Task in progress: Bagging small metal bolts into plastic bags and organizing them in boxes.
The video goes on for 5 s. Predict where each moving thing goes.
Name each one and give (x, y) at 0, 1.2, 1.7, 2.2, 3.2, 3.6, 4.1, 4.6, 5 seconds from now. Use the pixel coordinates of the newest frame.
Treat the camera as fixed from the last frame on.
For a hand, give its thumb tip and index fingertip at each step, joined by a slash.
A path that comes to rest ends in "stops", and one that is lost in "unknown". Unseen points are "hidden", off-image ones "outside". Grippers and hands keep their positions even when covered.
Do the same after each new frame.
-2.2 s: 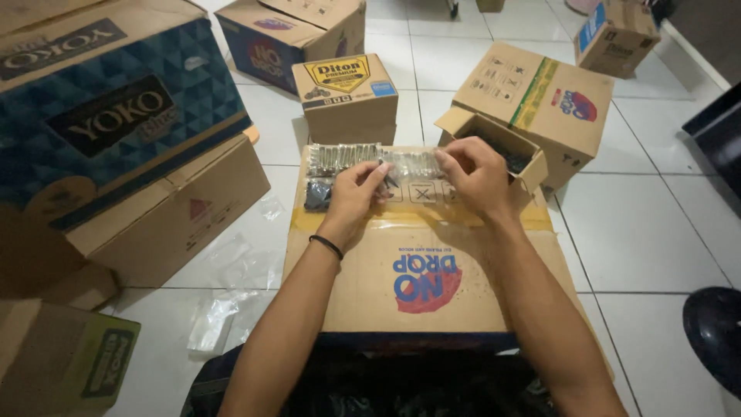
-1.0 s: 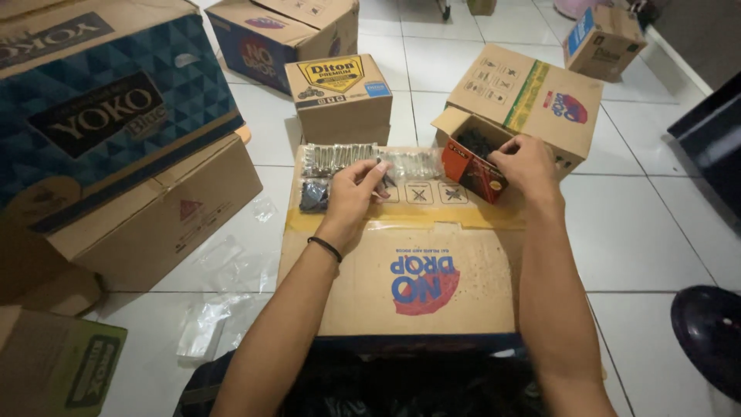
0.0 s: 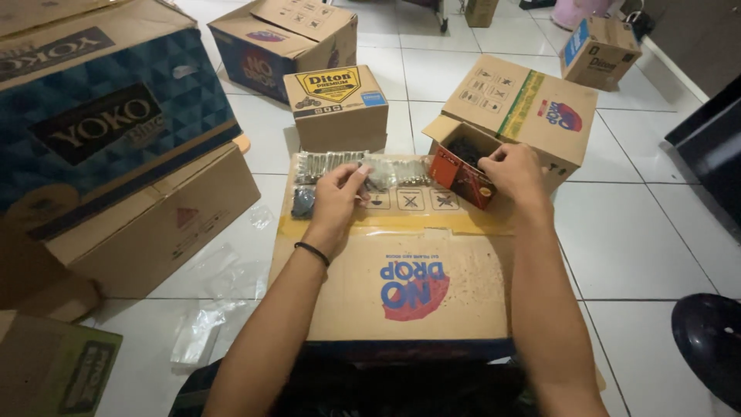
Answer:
small clear plastic bag of black screws: (380, 175) (379, 179) (393, 177) (395, 177) (390, 179) (393, 176) (399, 178) (401, 173) (407, 188)
right hand: (484, 163)/(488, 167) (454, 149)/(459, 142) (424, 170)/(428, 165) (428, 166)/(432, 162) (410, 183)/(407, 169) (424, 164)/(417, 157) (429, 157)/(422, 165) (429, 159)/(423, 162) (420, 171)/(418, 174)

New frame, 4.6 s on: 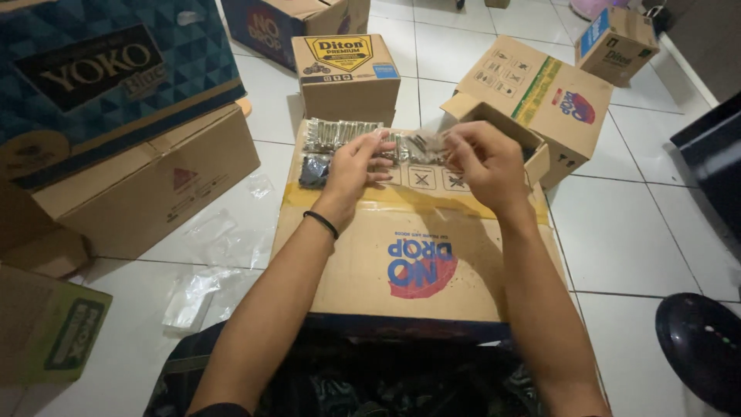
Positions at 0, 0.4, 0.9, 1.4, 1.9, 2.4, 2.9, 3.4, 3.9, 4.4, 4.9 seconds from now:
small clear plastic bag of black screws: (421, 146) (426, 162) (419, 170) (420, 174) (412, 179) (408, 181) (407, 191) (412, 192) stops
left hand: (378, 137)/(388, 134) (378, 133)/(389, 132) (386, 136)/(395, 137) (423, 177)/(409, 139) (428, 202)/(423, 157) (420, 206)/(428, 162) (421, 206)/(437, 176) (428, 213)/(428, 191) stops
right hand: (453, 134)/(447, 136) (442, 146)/(438, 149) (425, 160)/(430, 164) (429, 145)/(438, 153) (410, 163)/(417, 161) (417, 186)/(416, 175) (412, 190)/(408, 182) (519, 132)/(527, 129) (510, 148)/(517, 157) (516, 155)/(516, 159) (518, 152)/(521, 157)

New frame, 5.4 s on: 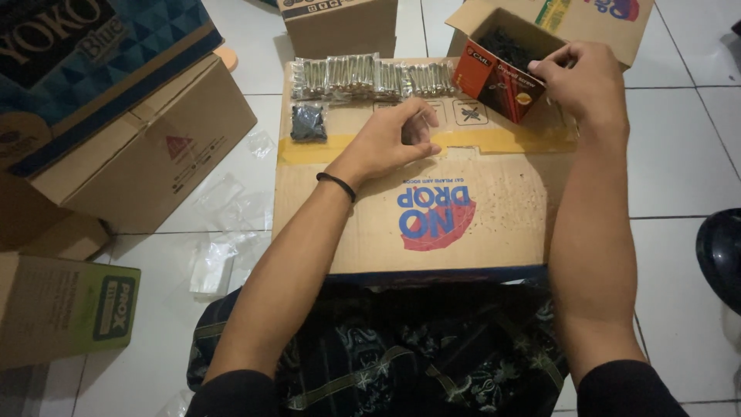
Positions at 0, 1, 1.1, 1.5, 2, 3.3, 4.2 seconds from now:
left hand: (438, 150)/(433, 130) (434, 132)/(427, 108) (432, 130)/(427, 107) (434, 132)/(427, 110) stops
right hand: (532, 65)/(542, 74) (485, 36)/(496, 35) (455, 59)/(458, 57) (490, 36)/(496, 41) (535, 55)/(547, 67) (423, 75)/(431, 68) (535, 32)/(546, 27)

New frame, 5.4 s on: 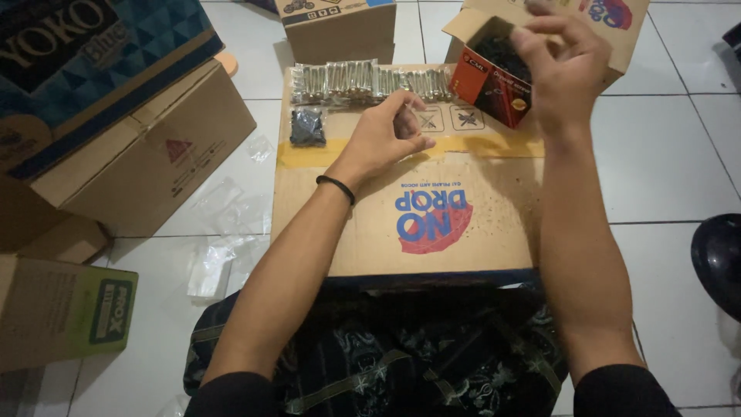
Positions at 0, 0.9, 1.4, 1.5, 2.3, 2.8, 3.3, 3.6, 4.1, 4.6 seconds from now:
right hand: (519, 30)/(521, 29) (539, 53)/(546, 55) (530, 68)/(536, 77) (534, 70)/(536, 73) (542, 67)/(539, 77) (572, 49)/(566, 60) (440, 87)/(441, 93) (420, 136)/(419, 134) (438, 116)/(437, 116) (427, 117)/(427, 121)

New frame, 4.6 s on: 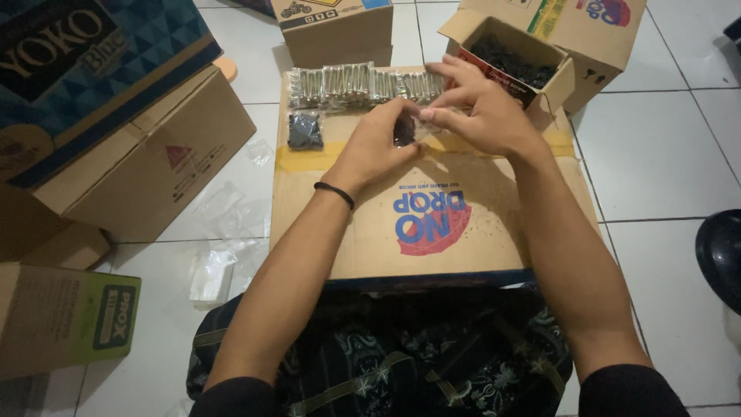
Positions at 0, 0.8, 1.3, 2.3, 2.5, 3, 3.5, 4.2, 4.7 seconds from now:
small clear plastic bag of black screws: (409, 127) (398, 125) (398, 124) (395, 122) (393, 118) (397, 119) (400, 118) (407, 119) (394, 109)
left hand: (422, 147)/(419, 119) (415, 137)/(408, 115) (416, 136)/(406, 119) (417, 134)/(406, 116) (416, 131)/(403, 113) (421, 131)/(406, 111) (423, 129)/(406, 106) (420, 139)/(413, 111) (421, 123)/(406, 97)
right hand: (423, 116)/(423, 120) (527, 64)/(537, 65) (523, 69)/(530, 66) (550, 48)/(555, 50) (551, 28)/(553, 30) (444, 60)/(449, 55) (428, 82)/(427, 82) (435, 93)/(436, 101) (463, 60)/(458, 36)

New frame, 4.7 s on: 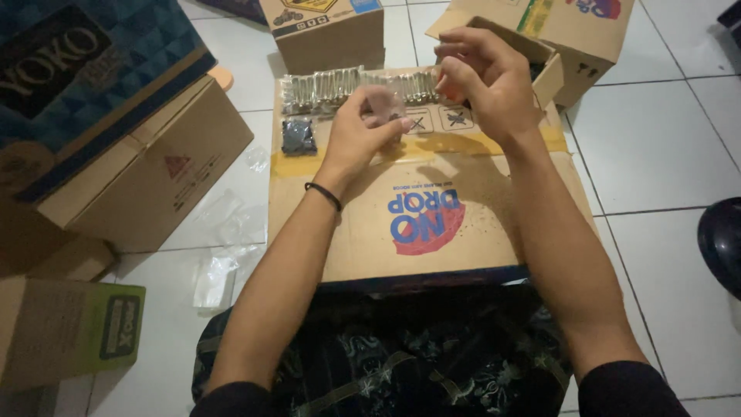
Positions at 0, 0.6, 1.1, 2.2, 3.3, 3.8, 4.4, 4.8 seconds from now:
small clear plastic bag of black screws: (384, 111) (390, 123) (385, 124) (385, 123) (393, 128) stops
left hand: (412, 123)/(395, 99) (401, 139)/(400, 107) (399, 139)/(394, 110) (400, 137)/(392, 108) (409, 148)/(408, 118) (407, 145)/(397, 115) stops
right hand: (448, 61)/(443, 37) (415, 113)/(404, 92) (489, 40)/(495, 43) (526, 43)/(530, 46) (422, 75)/(416, 78) (516, 55)/(525, 49) (507, 69)/(512, 69) (503, 68)/(506, 62)

